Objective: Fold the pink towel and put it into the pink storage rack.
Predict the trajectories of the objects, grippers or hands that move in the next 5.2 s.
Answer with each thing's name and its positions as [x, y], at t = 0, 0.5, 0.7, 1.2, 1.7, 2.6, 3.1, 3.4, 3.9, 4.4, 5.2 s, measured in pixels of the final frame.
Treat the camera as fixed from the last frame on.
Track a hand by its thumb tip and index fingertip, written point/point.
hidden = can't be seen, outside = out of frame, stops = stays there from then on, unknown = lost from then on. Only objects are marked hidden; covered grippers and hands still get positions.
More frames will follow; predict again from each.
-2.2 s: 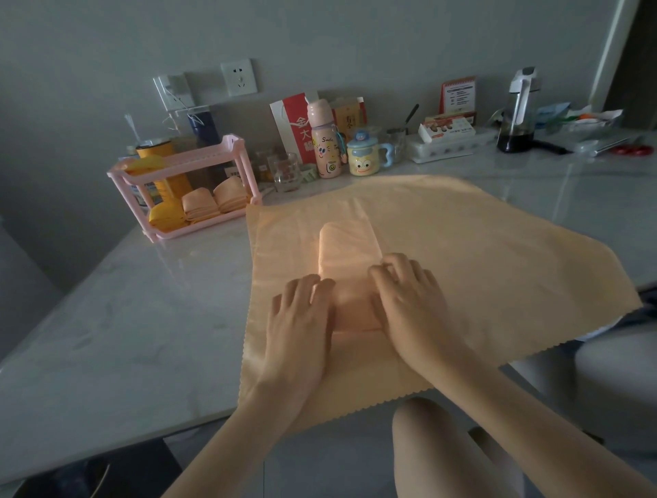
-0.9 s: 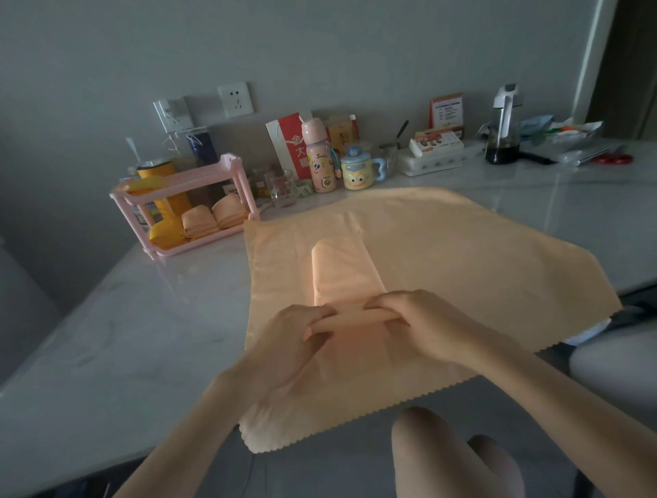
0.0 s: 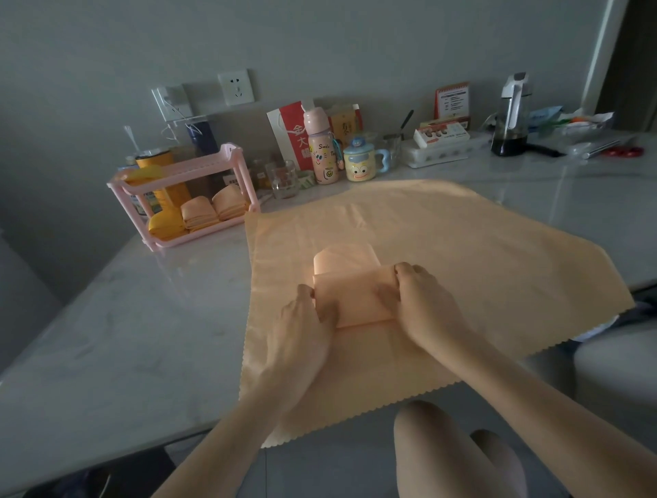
pink towel: [352, 290] [352, 288] [353, 283] [351, 286] [359, 293] [357, 282] [353, 278] [311, 296] [248, 247] [168, 148] [178, 166]
left hand: [331, 292]/[320, 289] [327, 310]/[322, 288] [327, 302]/[332, 280] [334, 316]/[336, 281] [340, 295]/[327, 300] [340, 250]/[325, 262] [331, 242]/[340, 245] [303, 261]/[307, 266] [207, 231]/[221, 235] [181, 248]/[186, 239] [175, 252]/[184, 248]
right hand: [375, 279]/[389, 276] [384, 305]/[375, 273] [343, 325]/[342, 291] [362, 310]/[357, 291] [388, 290]/[391, 295] [391, 267]/[390, 264] [390, 215]/[340, 260] [325, 287]/[317, 273] [267, 247]/[253, 235] [176, 150]/[180, 140] [184, 172]/[179, 168]

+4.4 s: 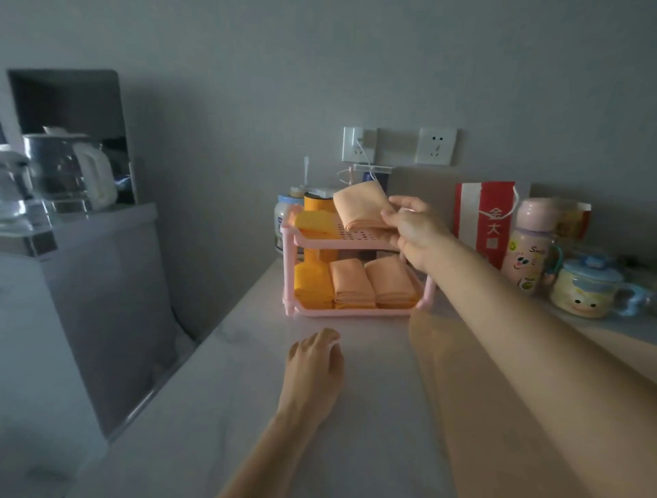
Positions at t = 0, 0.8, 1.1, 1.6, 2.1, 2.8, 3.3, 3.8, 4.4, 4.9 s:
pink towel: [362, 205] [349, 220] stops
pink towel: [544, 442] [544, 442] [544, 442] [544, 442] outside outside outside outside outside outside
left hand: [332, 343]/[339, 328] [321, 343]/[330, 336] [342, 361]/[350, 349] unknown
right hand: [379, 216]/[383, 202] [383, 250]/[373, 239] [559, 489]/[527, 459] unknown

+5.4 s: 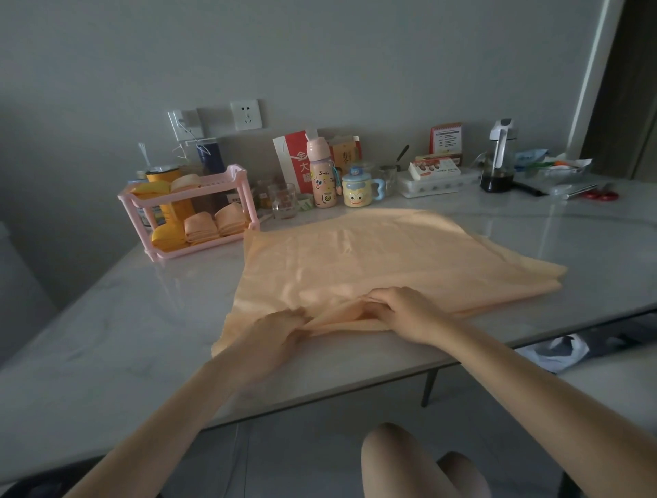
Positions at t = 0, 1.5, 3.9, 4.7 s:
pink towel: [370, 277] [351, 310] [359, 294] [367, 289]
left hand: [306, 326]/[317, 305] [212, 391]/[217, 332] [192, 329]/[188, 346] [291, 321]/[289, 295]
right hand: [363, 304]/[355, 306] [450, 365]/[458, 312] [515, 295]/[521, 286] [302, 335]/[322, 300]

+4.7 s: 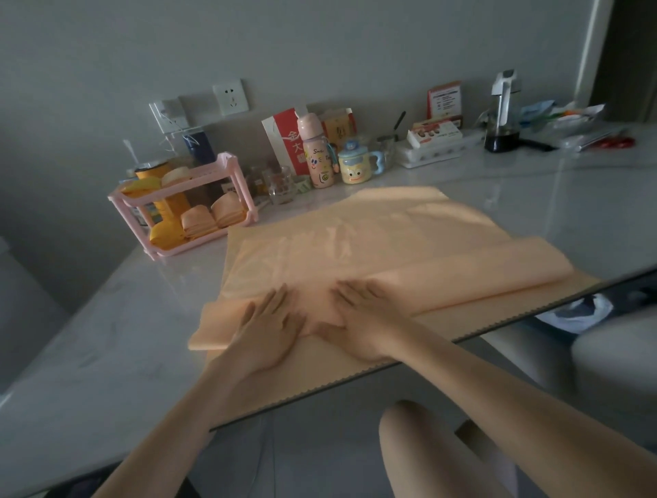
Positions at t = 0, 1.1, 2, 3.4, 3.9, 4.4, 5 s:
pink towel: [375, 269] hidden [374, 285] [370, 287] [362, 296] [364, 294] [359, 298]

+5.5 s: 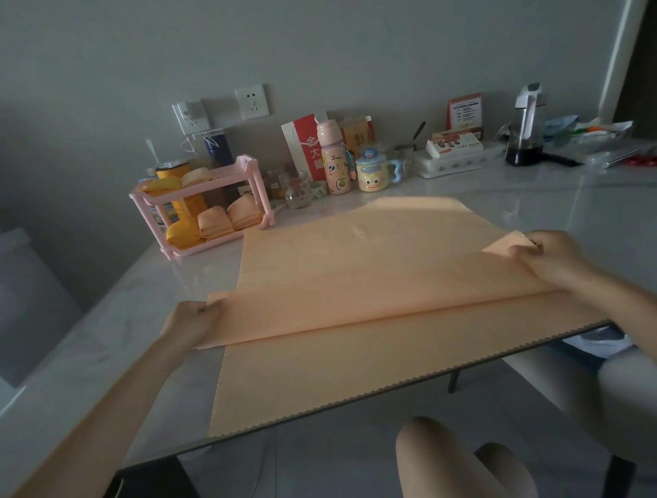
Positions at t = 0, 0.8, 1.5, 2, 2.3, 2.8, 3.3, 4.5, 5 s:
pink towel: [375, 295] [382, 295] [377, 295] [369, 291] [363, 266] [368, 286] [368, 274] [366, 299] [361, 289]
left hand: [225, 297]/[220, 319] [308, 302]/[308, 279] [250, 312]/[242, 291] [277, 315]/[293, 294] [251, 243]/[265, 230] [354, 264]/[350, 246] [396, 379]/[377, 297] [348, 334]/[353, 343] [351, 375]/[366, 354]
right hand: [507, 246]/[519, 261] [321, 307]/[326, 281] [474, 269]/[491, 242] [451, 284]/[433, 277] [454, 256]/[434, 259] [380, 285]/[379, 282] [388, 311]/[379, 305] [400, 312]/[413, 313] [365, 348]/[354, 334]

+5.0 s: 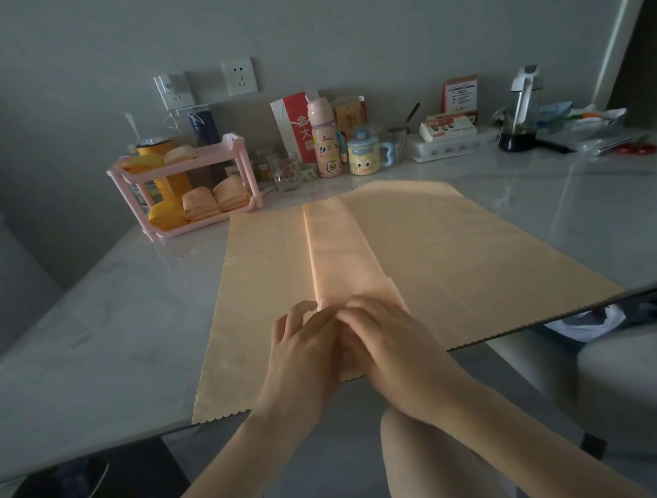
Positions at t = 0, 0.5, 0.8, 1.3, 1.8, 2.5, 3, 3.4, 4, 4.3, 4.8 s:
pink towel: [347, 272] [345, 277] [346, 274] [348, 288] [342, 278] [343, 280] [344, 271] [349, 302] [341, 291] stops
left hand: [336, 359]/[350, 337] [331, 345]/[342, 301] [340, 345]/[342, 295] [323, 322]/[306, 347] [313, 343]/[326, 318] [336, 310]/[330, 299] [316, 320]/[327, 312] [328, 345]/[327, 353] [317, 354]/[328, 321] [320, 335]/[330, 328] [346, 320]/[333, 304]
right hand: [349, 331]/[339, 318] [358, 346]/[369, 300] [387, 323]/[368, 304] [377, 308]/[396, 309] [373, 326]/[359, 302] [343, 347]/[353, 298] [381, 303]/[357, 298] [391, 333]/[387, 321] [374, 317]/[368, 301] [353, 336]/[371, 321] [376, 337]/[377, 328]

